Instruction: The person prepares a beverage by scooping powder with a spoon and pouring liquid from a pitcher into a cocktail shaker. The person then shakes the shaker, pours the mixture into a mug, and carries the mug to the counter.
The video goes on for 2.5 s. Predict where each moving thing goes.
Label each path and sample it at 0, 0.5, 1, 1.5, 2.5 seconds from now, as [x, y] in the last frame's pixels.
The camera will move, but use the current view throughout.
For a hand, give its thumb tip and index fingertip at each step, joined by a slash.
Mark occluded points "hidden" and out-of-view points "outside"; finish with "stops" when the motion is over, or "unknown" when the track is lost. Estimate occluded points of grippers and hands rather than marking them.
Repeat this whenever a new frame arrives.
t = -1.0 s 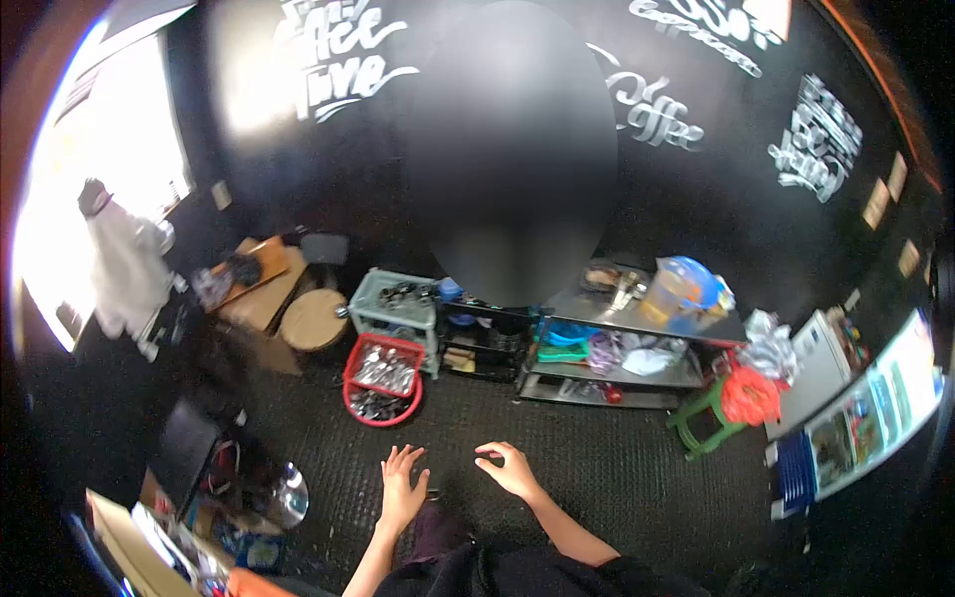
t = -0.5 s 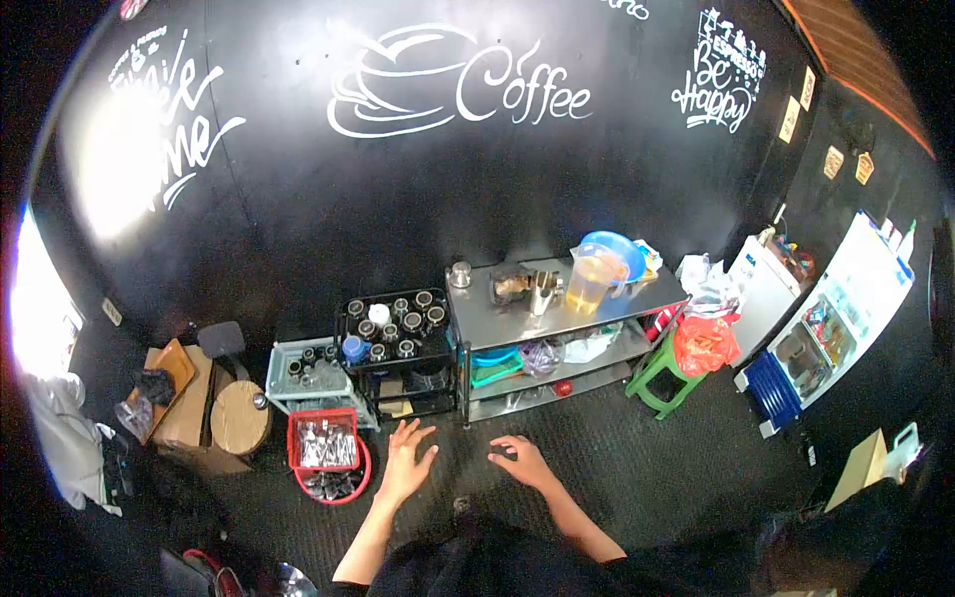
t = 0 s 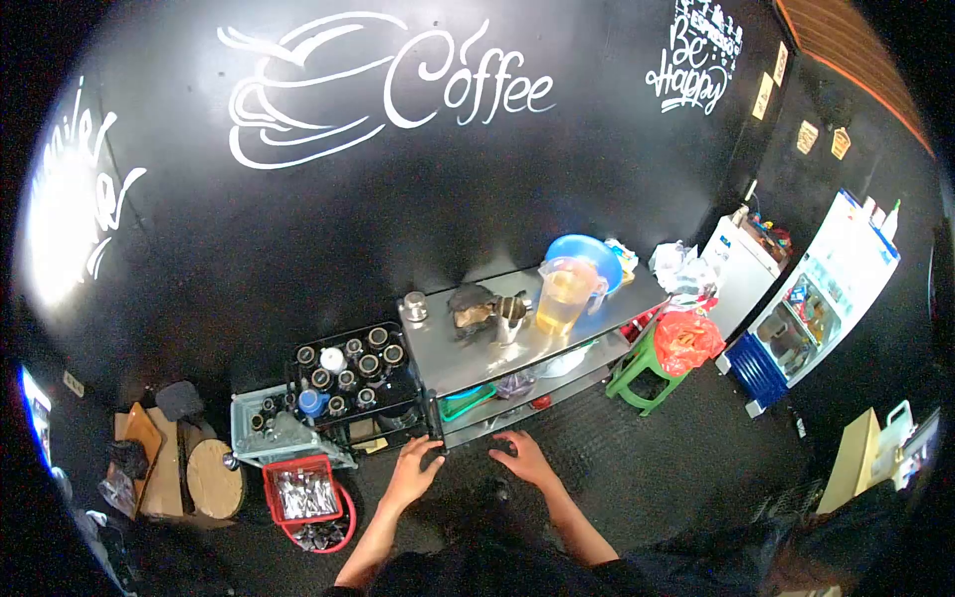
steel cocktail shaker cup: [509, 319] [509, 319] [506, 319] [484, 331] [488, 321]
left hand: [443, 460]/[440, 441] [482, 365]/[478, 351] [476, 318]/[480, 310] [478, 302]/[476, 289] [463, 295]/[462, 290]
right hand: [489, 454]/[496, 436] [517, 361]/[523, 348] [499, 319]/[510, 288] [487, 333]/[480, 304] [499, 270]/[502, 270]

